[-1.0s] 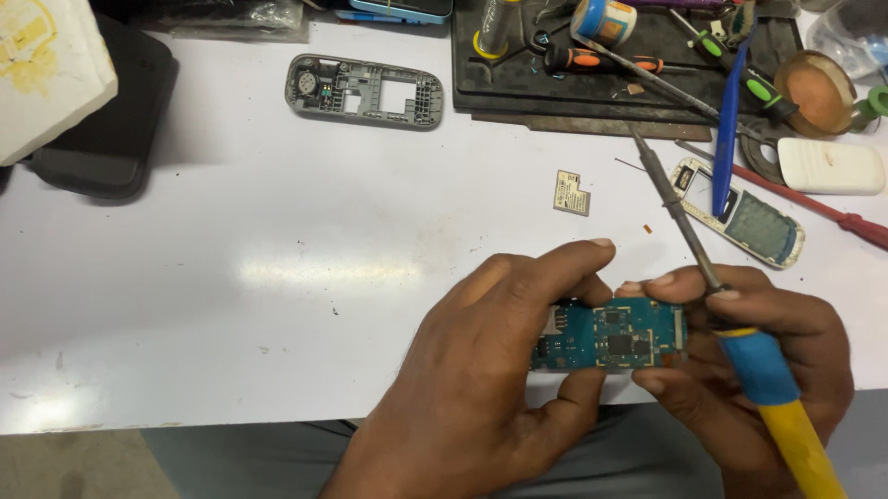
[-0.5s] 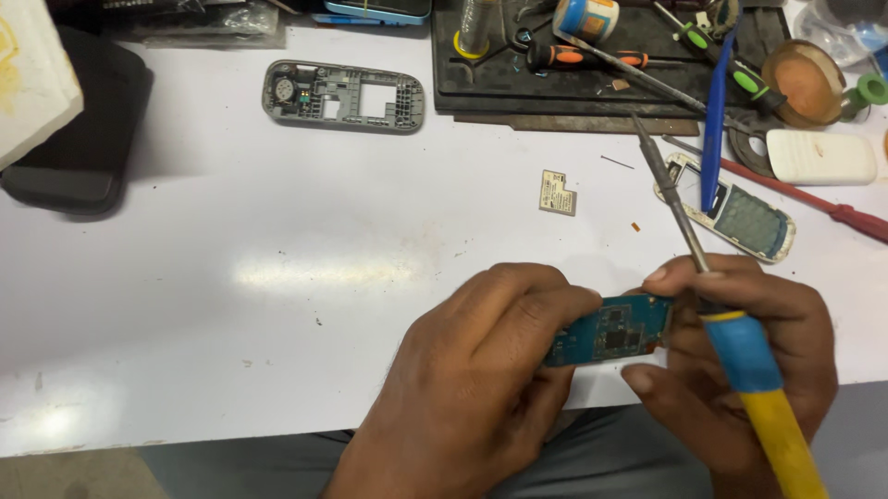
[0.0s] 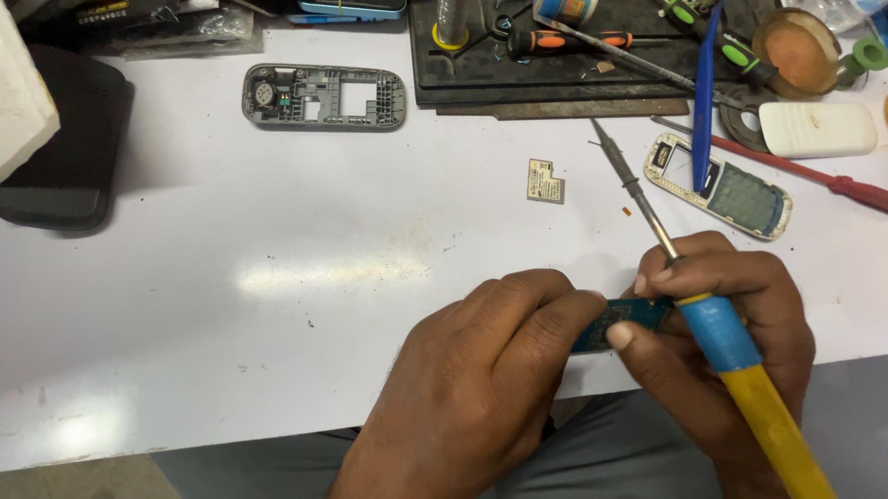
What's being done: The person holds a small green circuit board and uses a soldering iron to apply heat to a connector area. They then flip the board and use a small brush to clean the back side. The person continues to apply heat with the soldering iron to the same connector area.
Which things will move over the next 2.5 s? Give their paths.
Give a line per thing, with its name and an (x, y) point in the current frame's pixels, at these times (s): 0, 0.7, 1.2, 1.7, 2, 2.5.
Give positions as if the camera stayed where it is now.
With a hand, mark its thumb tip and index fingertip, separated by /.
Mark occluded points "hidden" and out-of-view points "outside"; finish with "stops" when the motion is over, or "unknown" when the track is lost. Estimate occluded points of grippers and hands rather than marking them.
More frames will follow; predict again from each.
small green circuit board: (594, 328) (577, 322) (595, 308) (612, 297) stops
soldering iron with yellow and blue handle: (690, 286) (710, 288) (737, 279) (754, 273) stops
left hand: (561, 351)/(584, 301) (570, 361)/(567, 285) (573, 352)/(541, 260) (554, 347)/(526, 257) stops
right hand: (619, 330)/(672, 275) (637, 359)/(702, 268) (661, 339)/(735, 249) (674, 339)/(748, 245) (672, 341)/(745, 246) (671, 345)/(737, 252)

